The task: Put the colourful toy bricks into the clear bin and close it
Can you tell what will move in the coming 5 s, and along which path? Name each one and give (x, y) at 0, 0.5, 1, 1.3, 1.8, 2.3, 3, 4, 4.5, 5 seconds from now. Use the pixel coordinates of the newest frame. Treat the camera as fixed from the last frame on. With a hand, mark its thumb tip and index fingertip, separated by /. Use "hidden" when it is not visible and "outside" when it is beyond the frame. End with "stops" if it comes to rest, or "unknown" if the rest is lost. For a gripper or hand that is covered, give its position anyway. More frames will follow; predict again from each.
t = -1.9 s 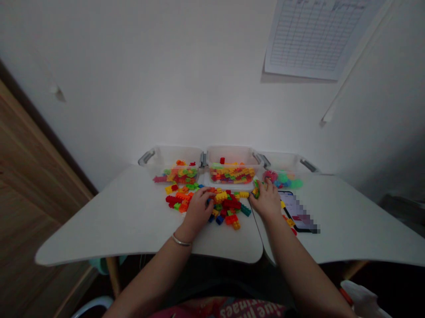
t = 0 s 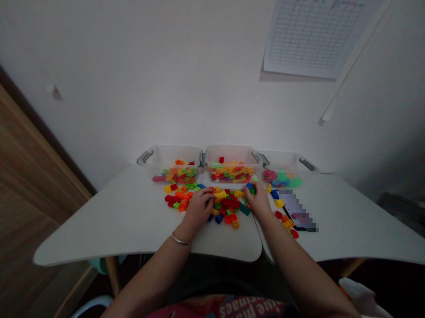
blue and green bricks: (250, 187) (244, 180) (218, 190) (217, 192) hidden hidden hidden hidden hidden hidden
wide yellow brick: hidden (258, 205) (258, 205) (258, 205) (258, 205) (258, 205) (258, 205) (253, 202) (241, 180) hidden
orange square brick: (229, 219) (229, 219) (225, 232) (227, 245) (227, 245) (223, 235) (225, 223) stops
left hand: (210, 200)/(216, 199) (210, 198)/(215, 195) (207, 197)/(210, 185) (211, 199)/(215, 187) (211, 198)/(216, 191) (210, 197)/(215, 191) (212, 198)/(217, 191) (212, 198)/(216, 191) (211, 196)/(214, 188) (187, 192)/(191, 177)
right hand: (246, 188)/(247, 185) (239, 178)/(240, 177) (217, 193)/(214, 187) (217, 191)/(217, 185) (226, 202)/(224, 194) (218, 220)/(217, 204) (264, 214)/(270, 203) (252, 204)/(250, 196) (237, 181)/(238, 177) (201, 196)/(199, 187)

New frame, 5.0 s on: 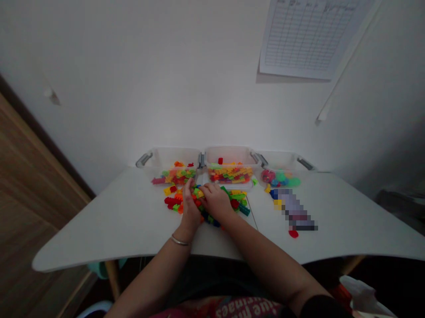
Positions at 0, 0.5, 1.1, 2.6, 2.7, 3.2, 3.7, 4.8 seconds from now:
bunch of yellow and blue bricks: (274, 194) (274, 194) (274, 194) (274, 194) (272, 193) (267, 188) (255, 193) (233, 184)
left hand: (187, 193)/(191, 179) (203, 193)/(201, 182) (204, 196)/(204, 184) (207, 198)/(212, 188) (207, 198)/(212, 188) stops
right hand: (200, 198)/(199, 189) (230, 183)/(227, 177) (256, 187)/(251, 179) (249, 192)/(252, 183) (255, 194)/(260, 185) (260, 197)/(262, 190) (254, 194)/(255, 192) (230, 183)/(229, 182)

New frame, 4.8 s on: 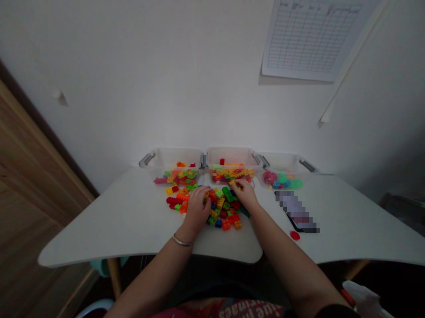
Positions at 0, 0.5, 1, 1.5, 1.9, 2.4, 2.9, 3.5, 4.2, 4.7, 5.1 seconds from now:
red round piece: (295, 235) (280, 222) (269, 211) (259, 202) (257, 200) (259, 193) (224, 201) (214, 196) (181, 164) hidden hidden
left hand: (208, 197)/(213, 191) (208, 198)/(212, 191) (208, 197)/(213, 191) (208, 198)/(213, 191) (208, 196)/(213, 191) (202, 197)/(210, 187) (219, 203)/(220, 199) (213, 194)/(212, 191) (181, 164)/(185, 164) (187, 168)/(186, 161) (220, 192)/(225, 186)
right hand: (232, 184)/(230, 182) (270, 211)/(268, 206) (264, 210)/(261, 209) (264, 185)/(259, 187) (258, 203)/(254, 198) (255, 194)/(256, 191) (226, 205)/(225, 201) (233, 208)/(230, 203) stops

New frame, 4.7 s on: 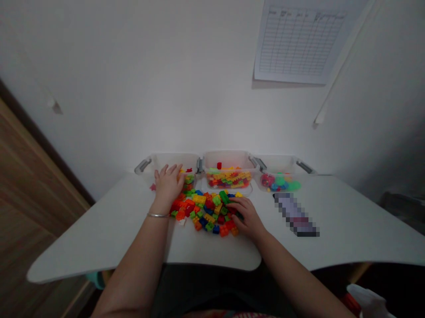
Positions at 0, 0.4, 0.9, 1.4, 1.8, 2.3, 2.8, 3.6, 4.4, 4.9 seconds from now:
long green brick: (224, 197) (224, 197) (224, 197) (229, 198) (229, 195) (218, 165) (225, 167) stops
long red brick: hidden hidden hidden hidden hidden (232, 205) (232, 205) (232, 205) (230, 204) (218, 178)
left hand: (183, 174)/(182, 167) (216, 199)/(221, 192) (218, 200)/(224, 196) (222, 202)/(225, 198) (220, 195)/(224, 196) (210, 174)/(212, 169) (211, 178)/(214, 167) (225, 203)/(231, 199) (221, 206)/(227, 202) (214, 184)/(212, 177)
right hand: (233, 214)/(226, 207) (233, 215)/(226, 207) (234, 214)/(226, 209) (240, 209)/(228, 204) (239, 210)/(229, 201) (242, 209)/(233, 198) (240, 208)/(234, 198) (239, 210)/(238, 204) (238, 210)/(234, 202) (241, 208)/(238, 199)

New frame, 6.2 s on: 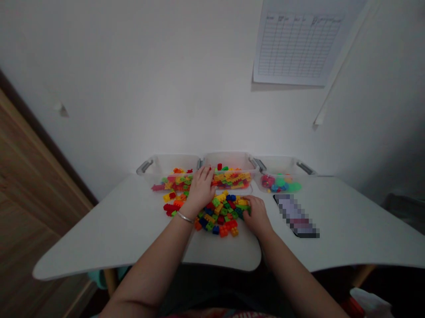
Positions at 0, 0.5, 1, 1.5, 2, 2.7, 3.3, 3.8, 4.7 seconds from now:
lime green brick: hidden hidden hidden hidden hidden hidden hidden (231, 197) (215, 166)
left hand: (212, 186)/(215, 169) (212, 205)/(217, 198) (214, 204)/(219, 196) (214, 204)/(219, 199) (219, 188)/(218, 181) (227, 200)/(230, 197) (236, 212)/(239, 204) (228, 198)/(230, 195) (210, 167)/(212, 165)

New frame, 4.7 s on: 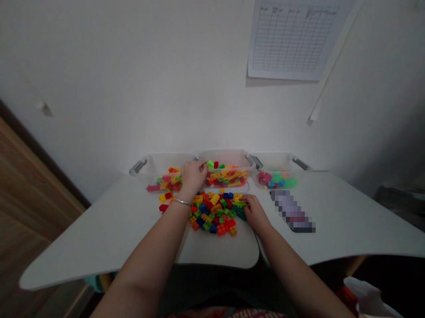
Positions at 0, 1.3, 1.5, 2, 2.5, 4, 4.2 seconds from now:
lime green brick: hidden (235, 199) (235, 199) (231, 195) (219, 166) hidden hidden
left hand: (205, 166)/(207, 163) (225, 196)/(228, 195) (230, 204)/(233, 196) (229, 196)/(229, 194) (212, 165)/(212, 169) (227, 215)/(232, 210) (225, 216)/(229, 210)
right hand: (246, 207)/(239, 201) (245, 202)/(244, 194) (245, 202)/(245, 195) (242, 204)/(242, 194) (243, 204)/(241, 197) (245, 204)/(240, 197) (246, 203)/(243, 199)

